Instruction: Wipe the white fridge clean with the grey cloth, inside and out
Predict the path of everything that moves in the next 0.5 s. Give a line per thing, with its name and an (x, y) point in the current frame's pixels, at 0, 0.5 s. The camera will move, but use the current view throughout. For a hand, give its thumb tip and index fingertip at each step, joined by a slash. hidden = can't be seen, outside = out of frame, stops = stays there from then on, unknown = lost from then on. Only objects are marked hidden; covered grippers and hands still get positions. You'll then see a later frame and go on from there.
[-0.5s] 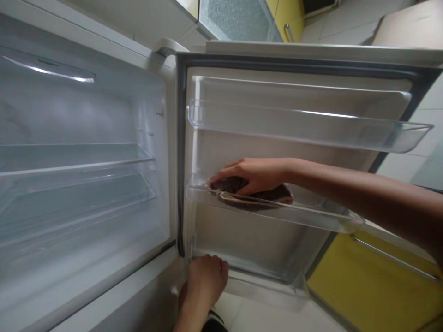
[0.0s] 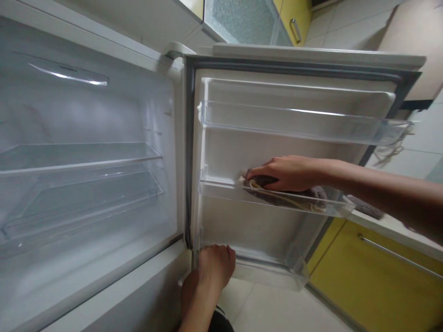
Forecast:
grey patterned cloth: (284, 195) (194, 235)
right hand: (259, 185)/(245, 178) (197, 259)/(181, 266)

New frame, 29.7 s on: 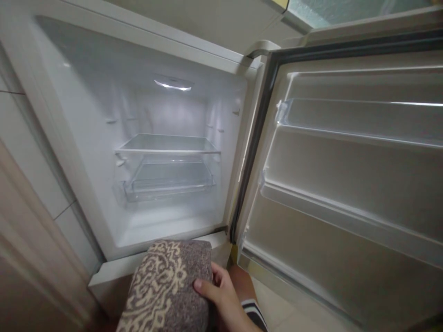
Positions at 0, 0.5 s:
grey patterned cloth: (170, 288) (163, 295)
right hand: (197, 286)/(190, 267) (188, 250)/(188, 245)

